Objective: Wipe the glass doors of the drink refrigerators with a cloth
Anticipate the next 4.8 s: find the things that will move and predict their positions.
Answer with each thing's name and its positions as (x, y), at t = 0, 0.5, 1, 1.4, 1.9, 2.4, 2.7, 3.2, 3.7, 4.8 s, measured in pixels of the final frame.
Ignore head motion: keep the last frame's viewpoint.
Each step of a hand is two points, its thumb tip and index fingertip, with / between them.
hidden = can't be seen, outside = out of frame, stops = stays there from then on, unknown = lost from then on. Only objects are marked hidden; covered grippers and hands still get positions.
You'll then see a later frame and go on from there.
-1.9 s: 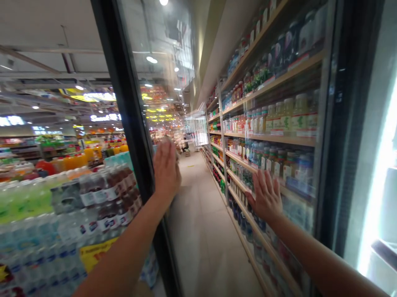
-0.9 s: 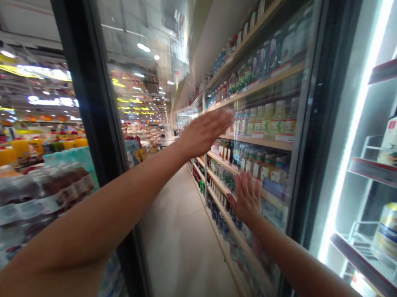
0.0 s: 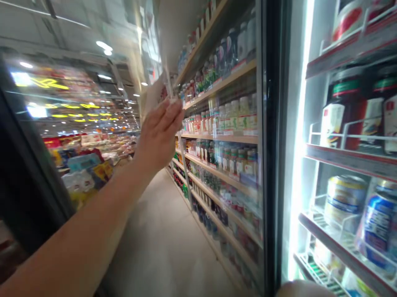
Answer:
small beige cloth: (173, 105) (157, 150) (198, 177) (212, 161) (218, 144) (193, 202) (188, 215) (142, 210) (155, 219) (191, 196)
black-framed glass refrigerator door: (158, 144) (164, 141) (161, 136) (170, 145) (172, 155) (164, 162) (161, 159) (160, 168) (158, 159) (174, 149)
left hand: (176, 133)/(190, 115) (156, 174)/(170, 156) (179, 189)/(198, 176) (196, 168)/(212, 154) (219, 167)/(230, 155) (190, 240)/(184, 206) (136, 258)/(123, 246) (126, 276)/(111, 255) (134, 262)/(119, 247) (153, 227)/(149, 217)

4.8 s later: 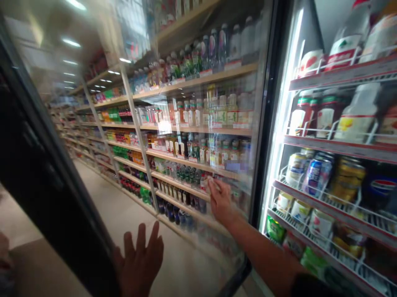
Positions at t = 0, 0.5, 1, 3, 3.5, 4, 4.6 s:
small beige cloth: (212, 185) (237, 166) (243, 151) hidden hidden (252, 168) (219, 166)
black-framed glass refrigerator door: (171, 140) (169, 139) (173, 137) (176, 142) (177, 138) (175, 139) (180, 140)
left hand: (158, 237)/(158, 225) (154, 233)/(154, 221) (153, 229)/(153, 216) (160, 226)/(159, 215) stops
right hand: (217, 189)/(215, 176) (236, 172)/(239, 160) (241, 159)/(242, 148) unknown

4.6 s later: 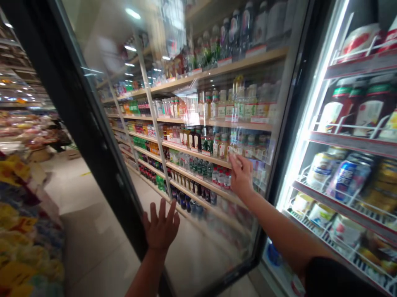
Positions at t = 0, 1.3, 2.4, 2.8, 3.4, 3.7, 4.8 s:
small beige cloth: (236, 160) (173, 155) (209, 57) (242, 62) (251, 90) (238, 128) (258, 162)
black-framed glass refrigerator door: (195, 132) (196, 129) (206, 128) (206, 127) (204, 127) (202, 129) (196, 134)
right hand: (233, 171)/(226, 159) (181, 158)/(164, 153) (208, 78)/(191, 60) (237, 79)/(227, 62) (250, 106)/(242, 92) (246, 129)/(234, 123) (263, 167)/(253, 162)

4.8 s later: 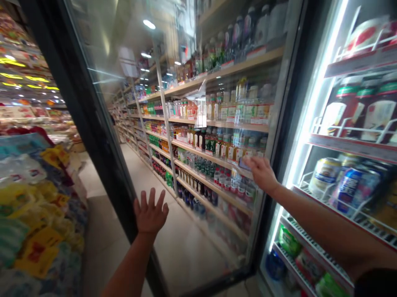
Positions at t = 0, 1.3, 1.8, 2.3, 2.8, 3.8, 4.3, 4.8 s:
small beige cloth: (249, 163) (176, 186) (156, 167) (148, 186) (184, 173) (169, 127) (129, 30) (142, 60)
black-framed glass refrigerator door: (192, 132) (199, 135) (199, 134) (203, 138) (193, 135) (192, 127) (191, 119) (193, 122)
left hand: (166, 202)/(165, 192) (166, 203)/(165, 193) (166, 215)/(168, 200) (152, 234)/(155, 233) (171, 204)/(173, 191) (173, 141)/(179, 121) (157, 77)/(159, 60) (166, 98)/(172, 77)
right hand: (254, 167)/(243, 161) (182, 185)/(170, 179) (156, 172)/(146, 164) (151, 196)/(142, 191) (183, 172)/(178, 163) (201, 176)/(202, 161) (200, 174)/(200, 160) (200, 172)/(200, 159)

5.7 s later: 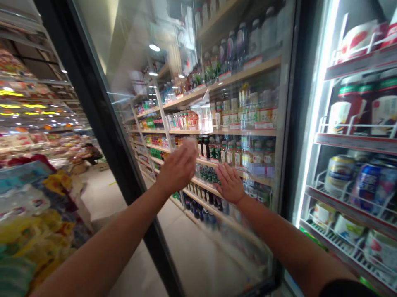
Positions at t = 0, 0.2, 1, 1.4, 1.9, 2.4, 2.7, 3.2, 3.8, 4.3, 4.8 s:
small beige cloth: (189, 146) (178, 136) (207, 180) (208, 178) (202, 154) (177, 136) (183, 197) (233, 131) (225, 120) (211, 82) (273, 127)
black-framed glass refrigerator door: (208, 140) (207, 141) (201, 143) (203, 143) (205, 137) (209, 142) (208, 140) (203, 138) (198, 143) (199, 141) (200, 146)
left hand: (190, 164)/(198, 149) (192, 164)/(196, 146) (185, 172)/(184, 153) (187, 172)/(183, 154) (194, 195)/(197, 182) (181, 206)/(176, 197) (177, 207)/(169, 196) (181, 199)/(176, 189) stops
right hand: (216, 183)/(215, 169) (216, 183)/(215, 169) (210, 192)/(201, 179) (216, 179)/(206, 169) (210, 161)/(195, 151) (188, 162)/(171, 153) (192, 199)/(179, 201) (236, 150)/(227, 137) (238, 119)/(229, 106) (225, 95)/(213, 79) (264, 142)/(267, 124)

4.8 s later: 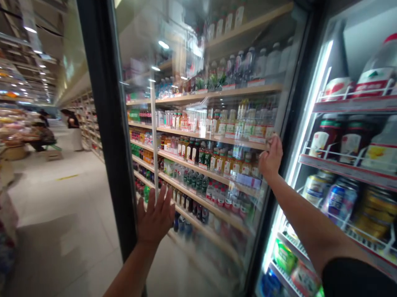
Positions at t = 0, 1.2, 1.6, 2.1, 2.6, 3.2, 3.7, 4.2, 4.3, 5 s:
small beige cloth: (272, 142) (254, 182) (237, 194) (237, 197) (264, 187) (243, 191) (213, 212) (198, 212) (200, 216) (180, 253)
black-framed glass refrigerator door: (202, 148) (217, 152) (217, 153) (214, 156) (213, 157) (213, 159) (215, 159) (219, 161) (219, 160) (216, 160)
right hand: (262, 154)/(267, 139) (247, 193)/(253, 178) (240, 201)/(241, 189) (239, 203)/(235, 192) (262, 193)/(271, 182) (243, 203)/(241, 191) (218, 216)/(207, 208) (202, 224)/(198, 207) (208, 218)/(209, 196) (213, 214)/(210, 202)

